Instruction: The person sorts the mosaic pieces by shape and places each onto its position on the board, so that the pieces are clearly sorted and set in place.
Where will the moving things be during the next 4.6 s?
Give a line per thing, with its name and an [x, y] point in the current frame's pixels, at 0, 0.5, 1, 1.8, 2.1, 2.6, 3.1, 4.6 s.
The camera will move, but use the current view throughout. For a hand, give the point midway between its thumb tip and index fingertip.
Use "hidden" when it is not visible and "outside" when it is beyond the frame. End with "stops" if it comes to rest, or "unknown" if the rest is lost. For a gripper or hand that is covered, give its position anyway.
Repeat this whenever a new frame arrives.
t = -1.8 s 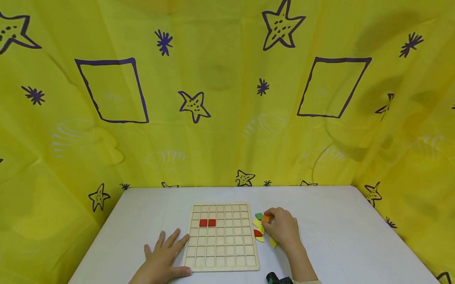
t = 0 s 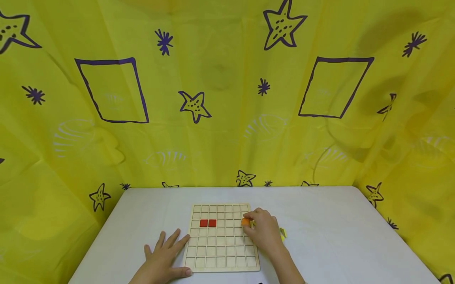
orange square tile: [246, 222] [241, 224] [236, 227] [231, 230] [230, 228] [227, 227] [223, 225] [220, 223]
right hand: [247, 223] [243, 225] [238, 228] [233, 230] [232, 228] [228, 227] [225, 225] [222, 224]

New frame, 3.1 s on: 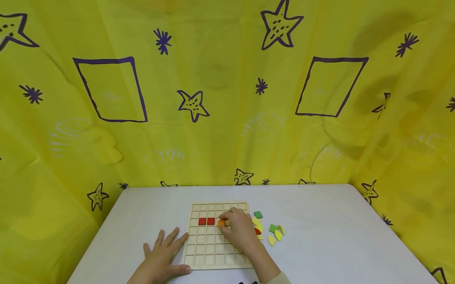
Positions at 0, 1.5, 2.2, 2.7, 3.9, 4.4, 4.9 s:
right hand: [223, 223] [221, 222] [221, 221] [227, 219] [250, 219] [261, 217] [264, 215]

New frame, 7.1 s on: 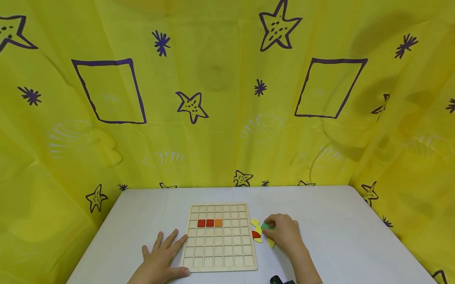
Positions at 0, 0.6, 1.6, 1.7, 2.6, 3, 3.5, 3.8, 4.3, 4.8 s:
green square tile: [265, 226] [268, 224] [268, 224] [268, 224] [264, 221] [259, 222] [254, 223] [252, 223] [251, 224] [247, 225]
right hand: [267, 228] [270, 227] [268, 226] [268, 226] [265, 223] [261, 223] [256, 225] [254, 225] [253, 225] [249, 226]

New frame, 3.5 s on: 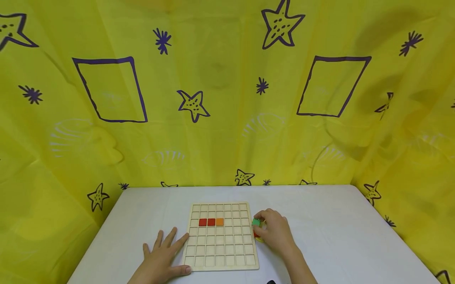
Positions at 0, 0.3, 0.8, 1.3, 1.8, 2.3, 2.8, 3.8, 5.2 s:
green square tile: [256, 222] [254, 223] [252, 223] [249, 224] [246, 223] [239, 218] [229, 212] [232, 218] [227, 221]
right hand: [257, 224] [256, 225] [254, 224] [250, 226] [247, 225] [240, 219] [230, 214] [234, 217] [230, 223]

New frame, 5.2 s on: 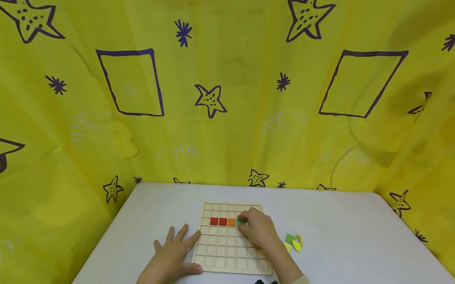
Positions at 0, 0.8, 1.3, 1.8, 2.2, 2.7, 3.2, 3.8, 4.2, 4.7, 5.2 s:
yellow square tile: hidden [271, 223] [271, 223] [271, 223] [271, 223] [274, 225] [276, 227] [280, 227] [281, 226] stops
right hand: [242, 224] [290, 214] [290, 217] [278, 222] [279, 224] [282, 228] [281, 229] [285, 232] stops

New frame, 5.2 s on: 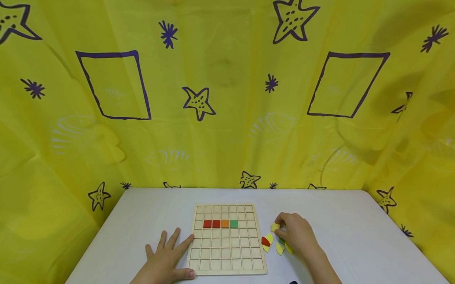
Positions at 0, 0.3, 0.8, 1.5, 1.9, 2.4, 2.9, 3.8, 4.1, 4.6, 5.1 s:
yellow square tile: [275, 227] [272, 227] [274, 229] [274, 226] [274, 226] [274, 225] [270, 224] [264, 225] [261, 224] [258, 222] [253, 222]
right hand: [278, 230] [276, 229] [277, 233] [276, 230] [277, 229] [276, 228] [273, 227] [265, 227] [264, 225] [261, 224] [256, 224]

